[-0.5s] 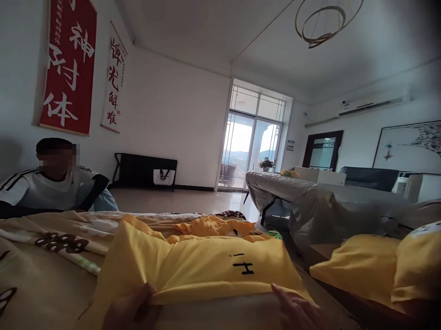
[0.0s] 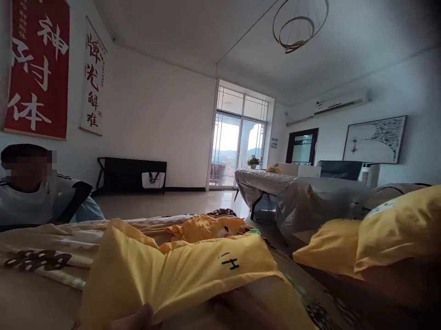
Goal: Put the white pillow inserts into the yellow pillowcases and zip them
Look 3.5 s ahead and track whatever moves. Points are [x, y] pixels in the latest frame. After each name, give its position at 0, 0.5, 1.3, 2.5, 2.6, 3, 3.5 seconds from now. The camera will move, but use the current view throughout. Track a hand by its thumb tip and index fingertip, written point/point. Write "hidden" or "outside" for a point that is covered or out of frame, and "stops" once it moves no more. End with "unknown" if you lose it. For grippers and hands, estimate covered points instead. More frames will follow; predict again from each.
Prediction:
yellow pillowcase with white pillow insert: [189, 286] [187, 303] [185, 326] [189, 317] [194, 320] [190, 328] outside
right hand: [220, 305]/[215, 298] [250, 294]/[246, 299] [248, 276]/[250, 286] [133, 291]/[135, 293] [133, 295]/[136, 290] [133, 293]/[136, 290] [129, 279]/[130, 279]

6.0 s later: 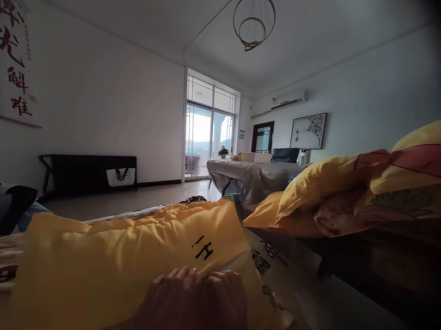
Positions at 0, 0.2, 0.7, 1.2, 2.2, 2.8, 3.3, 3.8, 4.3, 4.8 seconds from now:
yellow pillowcase with white pillow insert: [141, 275] [142, 280] [146, 297] [156, 305] [148, 307] [146, 308] [143, 307] [141, 306] [144, 305] [145, 303]
left hand: [171, 301]/[185, 274] [195, 287]/[206, 285] [197, 292]/[202, 298] [217, 309]/[209, 315] [208, 306]/[206, 323] [210, 311]/[209, 316] [205, 307]/[203, 313] [204, 309]/[204, 320] [203, 313]/[204, 321] [205, 318]/[207, 324]
right hand: [213, 286]/[205, 292] [219, 300]/[211, 300] [241, 291]/[236, 298] [261, 277]/[258, 282] [260, 270]/[255, 272] [262, 262]/[261, 270] [259, 268]/[261, 273] [258, 267]/[258, 270] [258, 268]/[255, 268] [257, 271]/[254, 270]

